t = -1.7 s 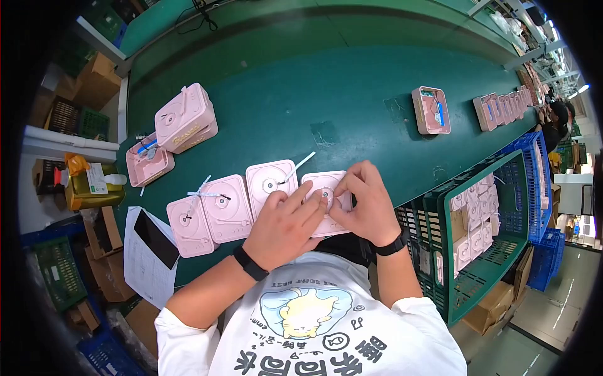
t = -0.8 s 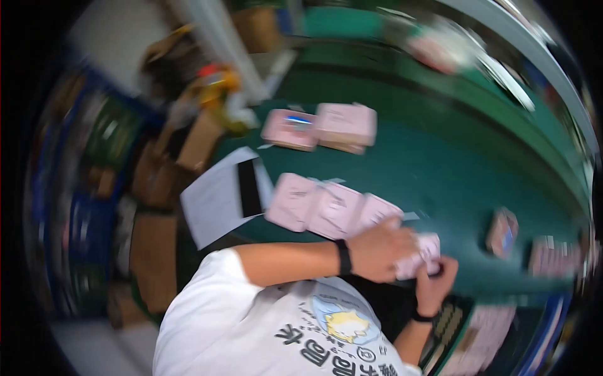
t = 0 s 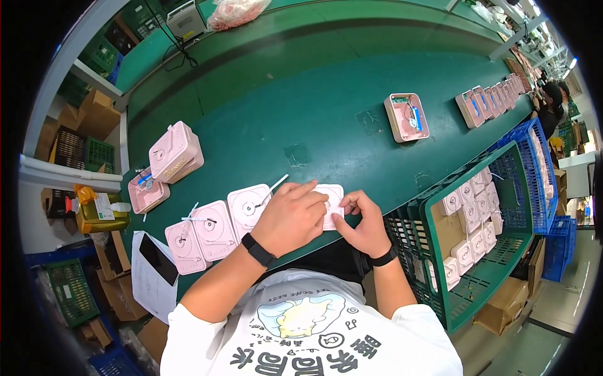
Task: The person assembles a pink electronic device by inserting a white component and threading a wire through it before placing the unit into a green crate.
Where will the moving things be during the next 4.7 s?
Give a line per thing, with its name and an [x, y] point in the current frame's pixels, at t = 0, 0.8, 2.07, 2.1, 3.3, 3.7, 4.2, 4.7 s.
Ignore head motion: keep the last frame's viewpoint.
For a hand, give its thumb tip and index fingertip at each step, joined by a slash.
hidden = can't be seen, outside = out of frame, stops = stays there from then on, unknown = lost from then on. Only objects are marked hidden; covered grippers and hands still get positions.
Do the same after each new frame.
pink plastic device housing: [322, 207] [317, 206] [383, 114] stops
pink plastic device housing: [250, 209] [250, 209] [266, 215] [270, 216] [287, 223] stops
left hand: [319, 217]/[318, 211] [316, 211]/[317, 187] [265, 249]/[257, 191] [266, 248]/[259, 192] [282, 249]/[277, 199] unknown
right hand: [334, 216]/[343, 205] [332, 218]/[343, 204] [389, 157]/[376, 157] [377, 165]/[369, 164] [288, 218]/[290, 211] [289, 219]/[289, 213] [288, 215]/[292, 209] [291, 219]/[293, 213]

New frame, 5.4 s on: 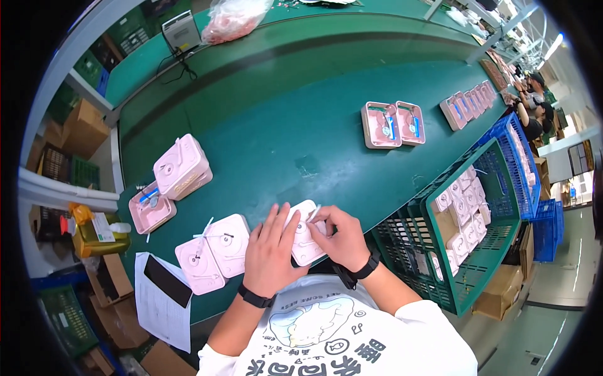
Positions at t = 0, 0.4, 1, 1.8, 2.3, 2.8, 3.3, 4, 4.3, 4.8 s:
left hand: [302, 260]/[297, 212] [307, 260]/[296, 213] [288, 218]/[284, 216] [289, 250]/[284, 248] [307, 267]/[298, 243] [298, 268]/[281, 225] [303, 269]/[293, 234] [298, 265]/[299, 235] [297, 262]/[303, 232] [302, 246]/[301, 231]
right hand: [311, 229]/[313, 219] [310, 225]/[312, 210] [311, 227]/[307, 221] [312, 233]/[293, 229] [309, 239]/[297, 233] [297, 241]/[309, 235] [308, 234]/[305, 226] [307, 231]/[308, 224] [309, 229]/[311, 222] [311, 232]/[319, 221]

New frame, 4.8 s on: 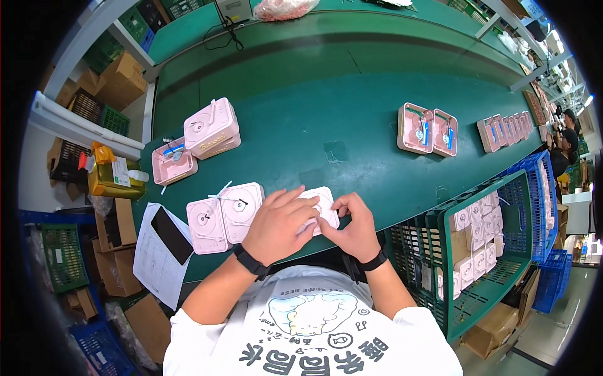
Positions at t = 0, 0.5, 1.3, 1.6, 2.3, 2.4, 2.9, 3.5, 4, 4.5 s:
pink plastic device housing: [416, 128] [416, 128] [416, 128] [416, 128] [416, 128] [419, 128] [445, 133] [465, 138] stops
pink plastic device housing: [317, 211] [316, 211] [322, 217] [345, 185] [388, 127] [388, 126] [419, 130] [444, 143] stops
pink plastic device housing: [242, 211] [242, 211] [242, 211] [242, 211] [242, 211] [242, 211] [242, 211] [248, 212] [240, 220] [296, 218]
pink plastic device housing: [445, 133] [445, 133] [445, 133] [445, 133] [445, 133] [446, 134] [467, 136] [479, 134] stops
left hand: [313, 229]/[315, 215] [311, 221]/[308, 221] [309, 236]/[309, 184] [311, 238]/[306, 203] [313, 247]/[318, 216] [313, 247]/[318, 217] [310, 243]/[314, 218] [252, 237]/[238, 179] [246, 239]/[234, 191] [303, 248]/[287, 187]
right hand: [325, 219]/[335, 209] [329, 219]/[335, 212] [323, 239]/[328, 211] [350, 191]/[348, 188] [357, 158]/[388, 133] [358, 143]/[386, 115] [398, 145]/[412, 121] [343, 183]/[349, 166] [301, 218]/[302, 209] [307, 216]/[310, 195]

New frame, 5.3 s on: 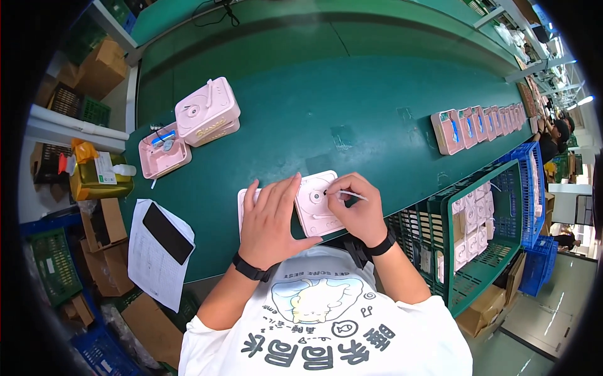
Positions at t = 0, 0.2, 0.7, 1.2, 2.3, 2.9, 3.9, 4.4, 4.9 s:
left hand: [313, 238]/[298, 176] [314, 239]/[298, 177] [312, 239]/[298, 179] [313, 239]/[298, 180] [305, 194]/[302, 191] [295, 186]/[294, 180] [304, 201]/[298, 197] [312, 234]/[307, 218] [312, 236]/[311, 194]
right hand: [330, 197]/[332, 193] [329, 196]/[332, 194] [325, 200]/[329, 189] [331, 200]/[331, 194] [328, 203]/[322, 190] [330, 203]/[319, 192] [327, 206]/[314, 188] [324, 204]/[311, 190] [312, 203]/[319, 200]

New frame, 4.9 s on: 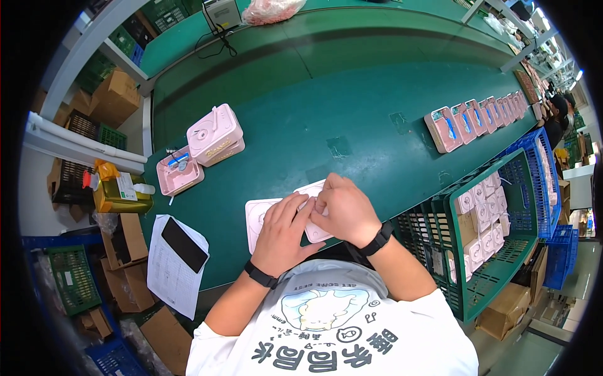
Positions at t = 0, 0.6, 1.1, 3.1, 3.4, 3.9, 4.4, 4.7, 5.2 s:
pink plastic device housing: [317, 211] [319, 208] [319, 207] [346, 208] [347, 209] [346, 210] [351, 209] [353, 209] [417, 150]
left hand: [319, 242]/[313, 201] [318, 242]/[314, 203] [320, 244]/[318, 207] [337, 214]/[336, 193] [342, 213]/[343, 184] [341, 213]/[342, 181] [336, 233]/[328, 185] [315, 210]/[319, 192] [266, 240]/[240, 203]
right hand: [316, 210]/[322, 207] [329, 207]/[331, 200] [327, 209]/[332, 202] [351, 212]/[356, 203] [352, 215]/[352, 205] [350, 215]/[352, 207] [356, 223]/[363, 190] [364, 199]/[358, 185] [420, 161]/[411, 162]

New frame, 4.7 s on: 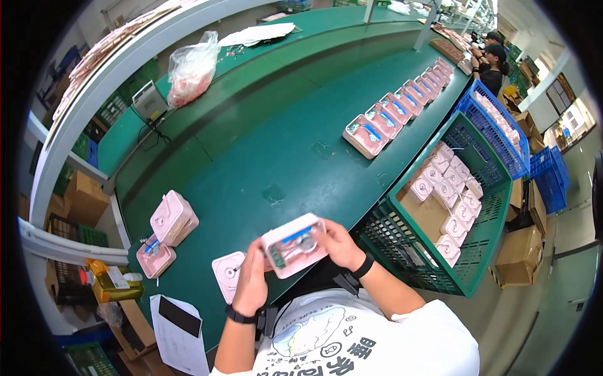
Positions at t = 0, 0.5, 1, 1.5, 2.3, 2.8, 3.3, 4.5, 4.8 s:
pink plastic device housing: [383, 121] [383, 121] [383, 121] [383, 121] [403, 99] [416, 94] stops
pink plastic device housing: [366, 137] [366, 137] [366, 137] [366, 137] [389, 109] [405, 102] stops
pink plastic device housing: [295, 245] [344, 169] [352, 160] [352, 160] [378, 127] [395, 114] stops
pink plastic device housing: [230, 275] [238, 276] [239, 273] [259, 260] [258, 259] [259, 260] [258, 259] [292, 249] [292, 251]
pink plastic device housing: [396, 109] [396, 109] [396, 109] [396, 109] [413, 90] [425, 87] stops
pink plastic device housing: [409, 101] [409, 101] [409, 101] [409, 101] [423, 84] [436, 81] [440, 81] hidden hidden
left hand: [269, 257]/[270, 240] [246, 295]/[212, 269] [254, 296]/[219, 266] [271, 284]/[234, 249] [271, 283]/[232, 249] [273, 282]/[235, 247] [271, 283]/[242, 243] [305, 277]/[275, 232] [306, 272]/[278, 231]
right hand: [312, 231]/[305, 221] [356, 176]/[350, 180] [353, 193]/[357, 183] [313, 202]/[312, 182] [346, 127]/[360, 127] [357, 117]/[378, 113] [287, 222]/[288, 222] [299, 237]/[302, 225] [298, 246]/[299, 237]

